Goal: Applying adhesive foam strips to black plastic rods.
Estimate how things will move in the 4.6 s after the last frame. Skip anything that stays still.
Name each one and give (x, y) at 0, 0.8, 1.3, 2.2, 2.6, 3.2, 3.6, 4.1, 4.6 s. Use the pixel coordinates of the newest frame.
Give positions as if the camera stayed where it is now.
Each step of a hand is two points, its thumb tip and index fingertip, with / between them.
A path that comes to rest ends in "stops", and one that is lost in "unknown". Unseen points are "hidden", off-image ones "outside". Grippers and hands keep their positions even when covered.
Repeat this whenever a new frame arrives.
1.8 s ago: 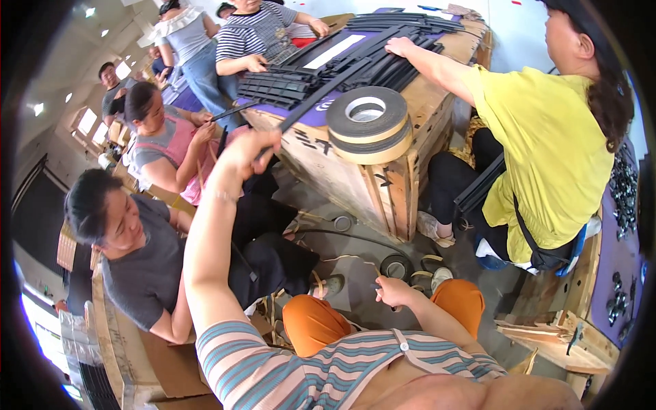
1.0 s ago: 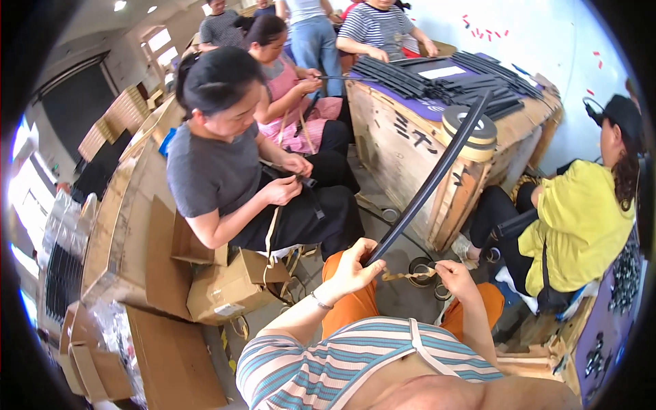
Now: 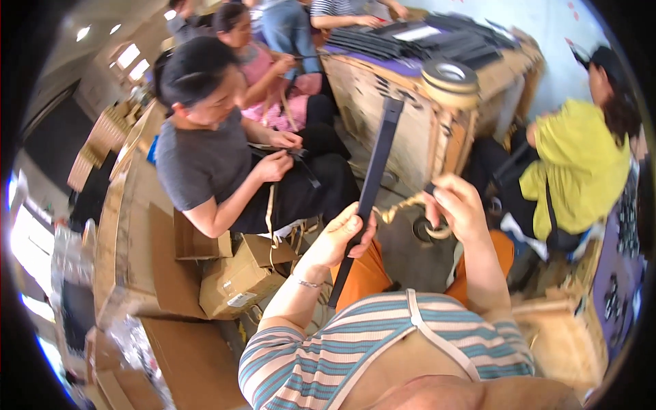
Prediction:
long black plastic rod: (367, 202) (389, 216) (388, 214) (373, 218) (374, 221) (371, 217) (367, 220) (369, 225) (369, 225)
small roll of black foam tape: (439, 217) (431, 212) (423, 207) (424, 222) (424, 227) (431, 234) (436, 236) (431, 233) (406, 226)
left hand: (355, 217)/(371, 222) (380, 225)/(390, 237) (382, 227)/(389, 238) (372, 227)/(372, 230) (362, 231)/(374, 245) (368, 225)/(374, 224) (357, 230)/(370, 238) (351, 229)/(371, 252) (359, 230)/(379, 243)
right hand: (437, 189)/(431, 193) (416, 192)/(420, 201) (406, 191)/(410, 198) (409, 200)/(413, 211) (410, 204)/(413, 215) (419, 209)/(424, 220) (423, 215)/(428, 225) (415, 215)/(423, 224) (391, 211)/(390, 208)

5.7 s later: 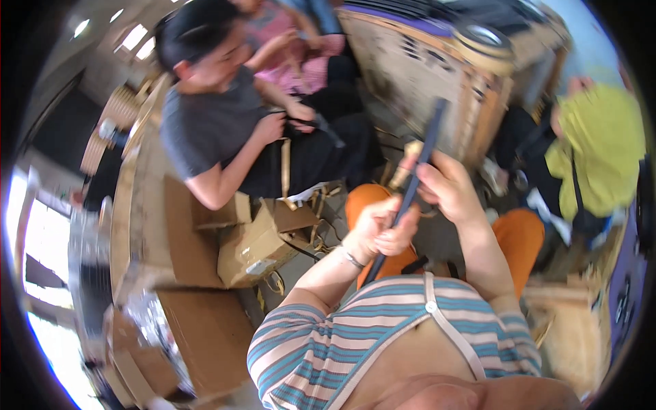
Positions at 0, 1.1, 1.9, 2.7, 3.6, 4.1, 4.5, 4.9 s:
long black plastic rod: (412, 187) (398, 161) (418, 176) (411, 170) (409, 171) (394, 162) (404, 168) (399, 164)
small roll of black foam tape: (428, 200) (427, 242) (446, 227) (442, 202) (434, 190) (442, 197) stops
left hand: (396, 195)/(399, 225) (408, 200)/(404, 201) (414, 199)/(422, 208) (396, 200)/(411, 211) (398, 200)/(405, 213) (397, 198)/(393, 197) (385, 209)/(401, 217) (389, 194)/(404, 194)
right hand: (422, 165)/(407, 163) (418, 229)/(408, 230) (462, 194)/(449, 204) (426, 178)/(424, 186) (413, 178)/(413, 180) (426, 178)/(427, 184) (427, 182)/(427, 187) (430, 183)/(433, 191)

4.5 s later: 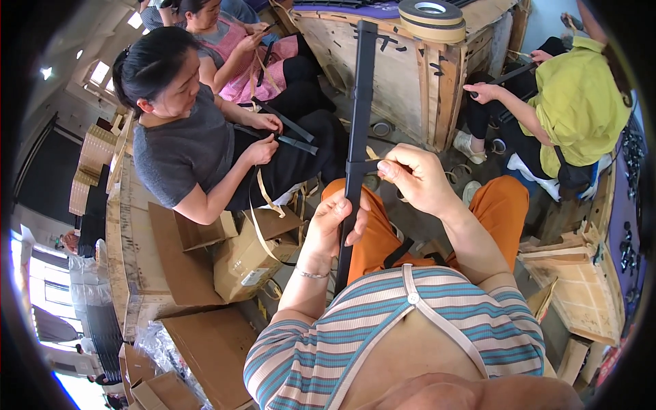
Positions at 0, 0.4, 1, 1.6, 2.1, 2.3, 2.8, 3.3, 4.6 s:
long black plastic rod: (357, 156) (353, 153) (331, 156) (344, 157) (360, 163) (365, 163) (358, 162) (338, 168) (377, 124)
small roll of black foam tape: (404, 181) (406, 180) (430, 187) (432, 189) (411, 185) (404, 182) (389, 196) (372, 195) (417, 207)
left hand: (344, 199)/(364, 204) (348, 184)/(365, 181) (331, 188)/(341, 194) (326, 189)/(356, 200) (338, 184)/(362, 208) (346, 186)/(370, 206) (340, 194)/(363, 216) (327, 190)/(347, 210) (377, 198)/(375, 199)
right hand: (382, 165)/(385, 170) (387, 165)/(392, 172) (411, 173)/(415, 179) (416, 174)/(421, 182) (403, 177)/(401, 168) (385, 176)/(382, 168) (371, 178)/(367, 185) (342, 170)/(338, 182) (395, 196)/(391, 192)

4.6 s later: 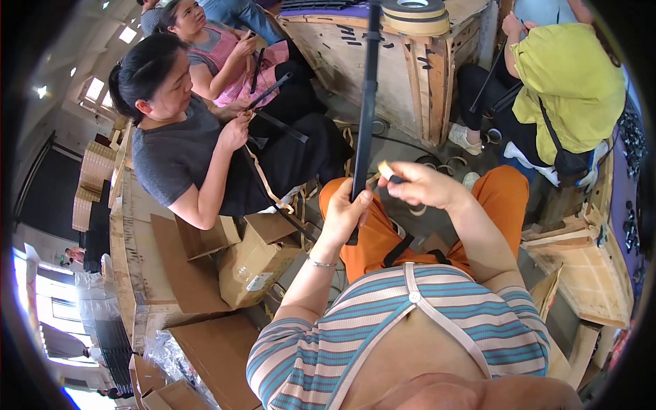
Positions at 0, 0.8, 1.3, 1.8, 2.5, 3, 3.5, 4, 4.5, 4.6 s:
long black plastic rod: (367, 118) (329, 118) (354, 117) (364, 119) (364, 121) (364, 121) (366, 119) (373, 125) stops
small roll of black foam tape: (412, 198) (407, 199) (409, 193) (399, 166) (396, 164) (383, 170) (397, 165) stops
left hand: (371, 191)/(370, 193) (366, 173)/(353, 172) (365, 189)/(363, 192) (360, 199)/(367, 207) (361, 200)/(367, 209) (364, 200)/(366, 209) (363, 197)/(366, 208) (364, 196)/(373, 207) stops
right hand: (389, 187)/(385, 184) (384, 188)/(384, 194) (390, 170)/(389, 184) (374, 150)/(380, 161) (369, 150)/(376, 160) (366, 149)/(367, 156) (378, 149)/(376, 160) (380, 144)/(379, 157) stops

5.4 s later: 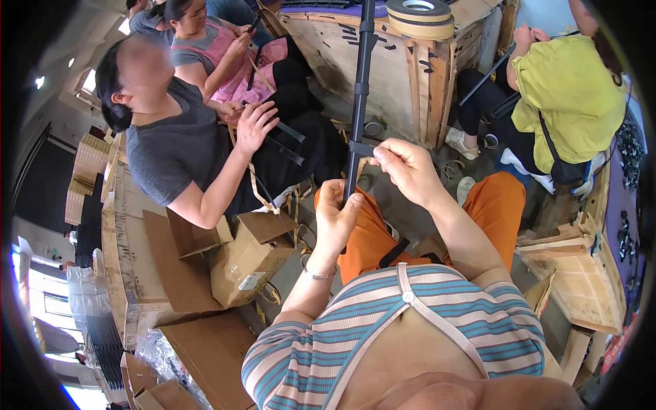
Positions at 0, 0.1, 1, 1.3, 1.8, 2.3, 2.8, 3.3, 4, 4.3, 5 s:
long black plastic rod: (358, 119) (354, 118) (360, 129) (345, 127) (343, 130) (339, 130) (341, 134) (349, 135) (336, 140) (336, 153) (369, 122)
small roll of black foam tape: (397, 168) (398, 168) (405, 172) (418, 180) (425, 183) (424, 181) (394, 176) (387, 186) (370, 185) (370, 183) (384, 176)
left hand: (357, 192)/(351, 190) (351, 193)/(348, 192) (346, 194)/(365, 200) (339, 193)/(338, 191) (324, 201)/(341, 202) (315, 198)/(338, 207) (316, 202)/(339, 218) (323, 204)/(348, 214) (323, 199)/(337, 214) (328, 200)/(335, 210) (345, 184)/(349, 209)
right hand: (377, 152)/(376, 163) (380, 152)/(379, 164) (384, 159)/(387, 166) (396, 162)/(399, 169) (401, 170)/(406, 178) (401, 168)/(408, 178) (384, 167)/(379, 161) (359, 171)/(362, 177) (349, 163)/(351, 172) (347, 165)/(345, 174) (372, 140)/(351, 140)

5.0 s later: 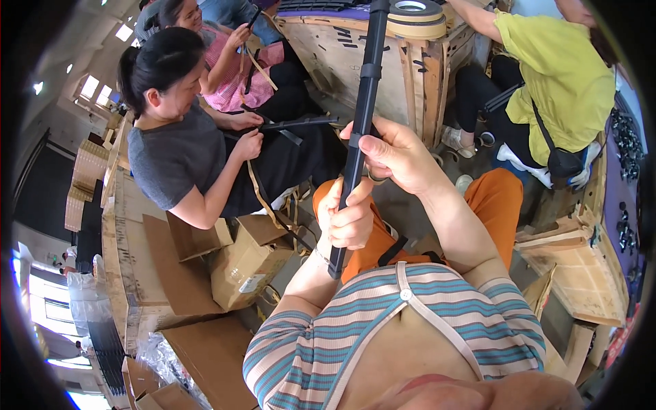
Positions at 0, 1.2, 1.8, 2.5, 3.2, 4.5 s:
long black plastic rod: (362, 118) (322, 101) (345, 105) (365, 108) (355, 108) (347, 104)
small roll of black foam tape: (378, 169) (400, 207) (395, 181) (385, 185) (378, 176) (407, 186)
left hand: (340, 178)/(345, 203) (362, 167)/(353, 166) (343, 180)/(359, 185) (341, 186)/(366, 187) (346, 185)/(361, 191) (339, 194)/(341, 195)
right hand: (365, 134)/(345, 135) (383, 193)/(372, 196) (381, 164)/(382, 179) (368, 167)/(373, 183) (357, 166)/(361, 175) (379, 167)/(386, 177)

